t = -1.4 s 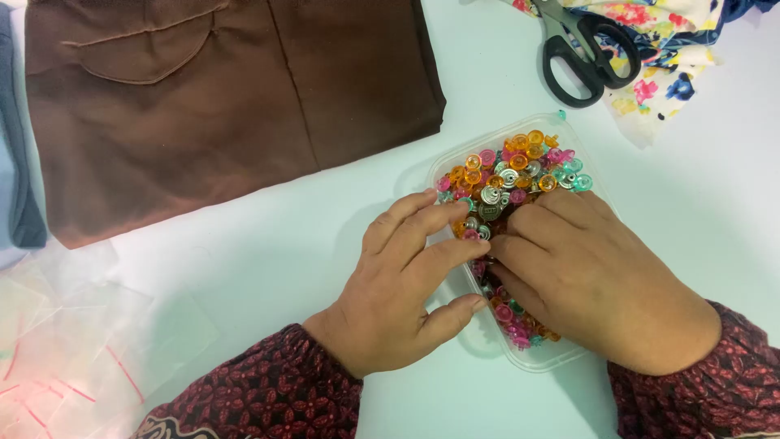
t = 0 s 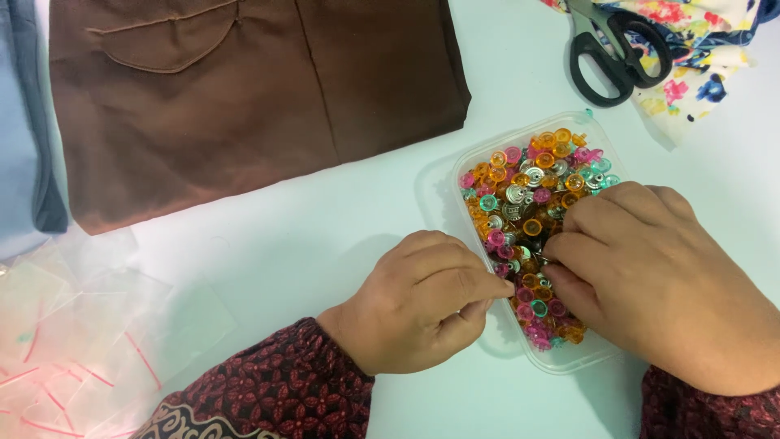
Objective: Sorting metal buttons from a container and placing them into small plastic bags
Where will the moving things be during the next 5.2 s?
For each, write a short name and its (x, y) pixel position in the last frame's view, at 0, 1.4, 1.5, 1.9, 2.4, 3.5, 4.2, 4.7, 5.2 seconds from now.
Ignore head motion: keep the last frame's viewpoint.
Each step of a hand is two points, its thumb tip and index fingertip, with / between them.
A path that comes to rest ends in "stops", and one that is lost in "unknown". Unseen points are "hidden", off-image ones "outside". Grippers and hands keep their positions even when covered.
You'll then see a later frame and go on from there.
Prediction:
dark metal button: hidden hidden hidden hidden hidden hidden hidden (437, 438) (422, 409)
left hand: (485, 284)/(503, 290) (389, 406)/(391, 400) outside outside/(597, 409) (554, 415)/(504, 298) (446, 320)/(483, 301) (462, 330)/(497, 308) (342, 360)/(386, 370) (334, 359)/(379, 342)
right hand: (552, 268)/(567, 265) (430, 373)/(438, 373) (504, 295)/(497, 289) (584, 211)/(549, 191) (570, 273)/(523, 239) (517, 266)/(506, 242) (527, 251)/(528, 251) outside (402, 408)/(391, 399)

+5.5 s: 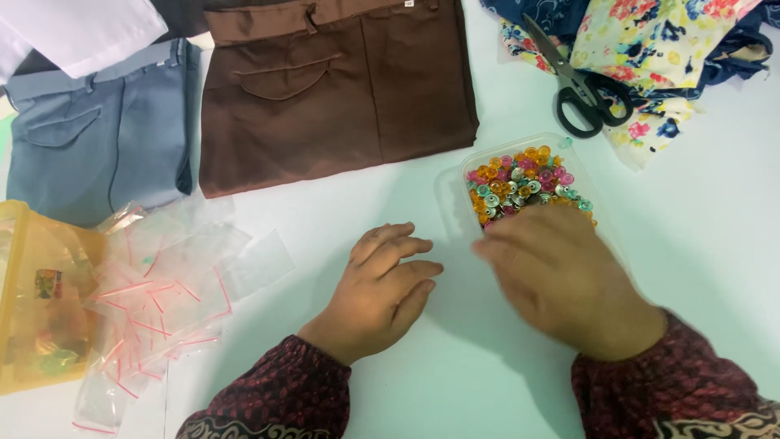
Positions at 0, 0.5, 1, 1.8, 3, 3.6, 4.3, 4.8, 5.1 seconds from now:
shiny ringed silver button: hidden hidden hidden hidden (499, 211) (498, 209) (409, 267) (408, 296) (408, 312)
left hand: (427, 278)/(435, 272) (486, 213)/(485, 198) (492, 221)/(486, 220) (494, 221)/(498, 208) (511, 212)/(512, 198) (494, 206)/(512, 194) (400, 274)/(413, 258) (359, 316)/(376, 327) (371, 319)/(396, 323)
right hand: (494, 258)/(477, 248) (561, 200)/(529, 179) (566, 204)/(535, 207) (525, 206)/(528, 197) (545, 189)/(529, 175) (528, 201)/(522, 196) (463, 270)/(464, 275) (419, 312)/(408, 312) (412, 326)/(406, 323)

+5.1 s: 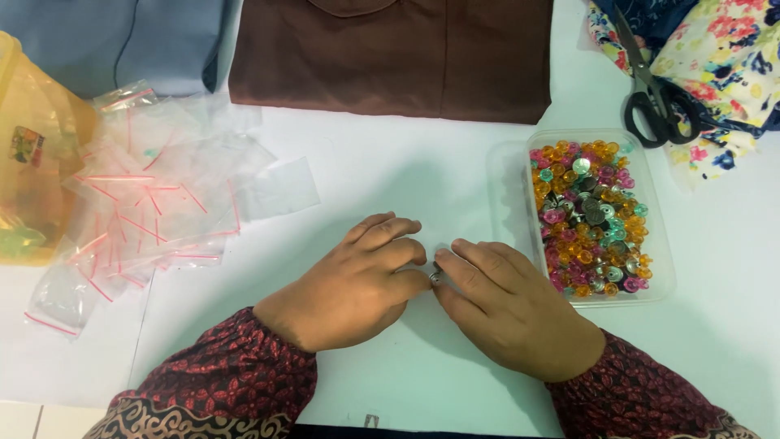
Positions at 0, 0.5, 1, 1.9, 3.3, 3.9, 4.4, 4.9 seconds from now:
shiny ringed silver button: (435, 278) hidden hidden hidden (418, 283) stops
round gray metal button: hidden hidden hidden hidden (392, 230) (410, 248) (388, 241) hidden
left hand: (401, 275)/(427, 286) (557, 259)/(571, 231) (547, 248)/(551, 207) (572, 231)/(578, 226) (381, 226)/(388, 226) (384, 249)/(404, 245) (403, 244)/(418, 229) (400, 266)/(415, 251)
right hand: (449, 291)/(442, 287) (602, 183)/(595, 176) (578, 200)/(576, 190) (589, 215)/(574, 214) (412, 226)/(408, 223) (411, 250)/(400, 244) (596, 173)/(583, 164) (590, 195)/(565, 176)

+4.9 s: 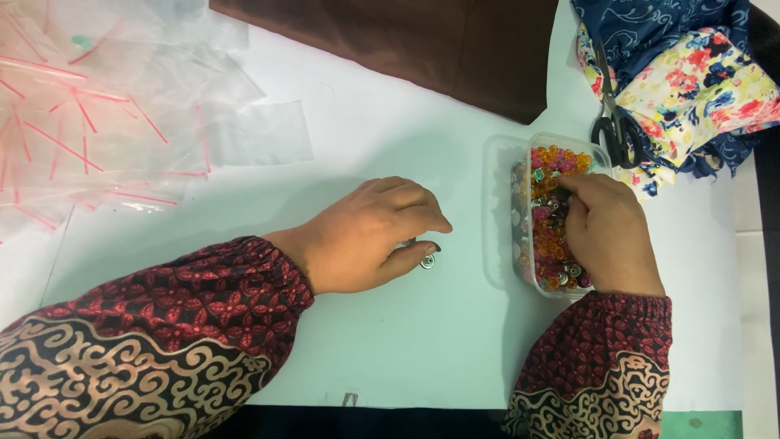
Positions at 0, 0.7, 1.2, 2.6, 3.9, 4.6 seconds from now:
left hand: (428, 247)/(445, 232) (428, 253)/(443, 239) (425, 255)/(443, 241) (424, 263)/(440, 249) (424, 270)/(435, 258) (421, 277)/(434, 261)
right hand: (581, 199)/(561, 178) (563, 224)/(549, 199) (584, 209)/(575, 191) (569, 223)/(562, 205) (564, 209)/(555, 187) (561, 210)/(553, 184)

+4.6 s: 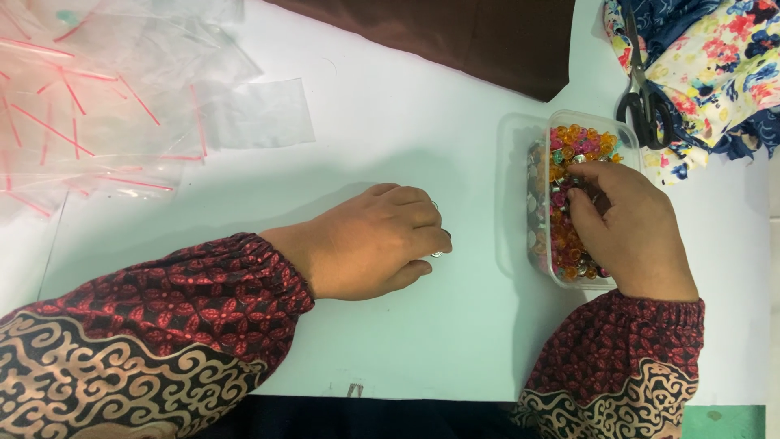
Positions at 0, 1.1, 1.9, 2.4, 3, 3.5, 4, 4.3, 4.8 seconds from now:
shiny ringed silver button: (438, 252) (437, 207) stops
right hand: (579, 194)/(571, 166) (575, 196)/(565, 170) (573, 195)/(563, 172) (571, 196)/(561, 173) (567, 196)/(559, 173) (566, 196)/(557, 172) stops

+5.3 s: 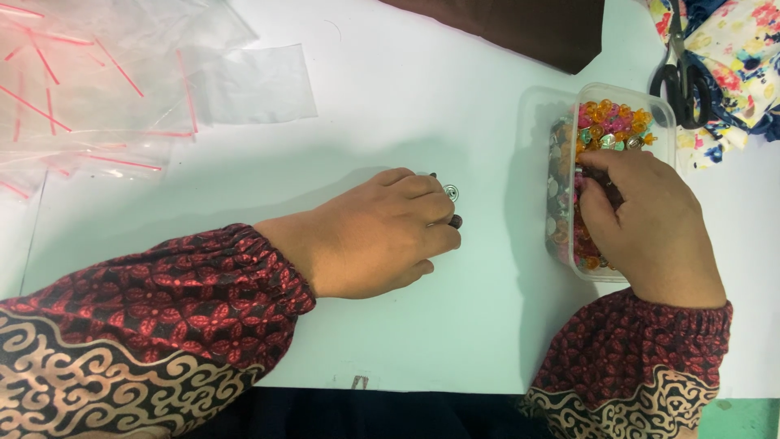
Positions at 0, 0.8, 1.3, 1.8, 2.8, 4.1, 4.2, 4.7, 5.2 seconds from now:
round gray metal button: (433, 176) (433, 176) (433, 176) (433, 176) (431, 176) (430, 173) (429, 173) (416, 163) (416, 163)
right hand: (589, 185)/(580, 161) (589, 187)/(579, 160) (588, 186)/(578, 159) (586, 187)/(578, 158) (586, 185)/(577, 157) (586, 183)/(580, 154) (584, 185)/(579, 156) (583, 183)/(577, 155) (618, 168)/(611, 149)

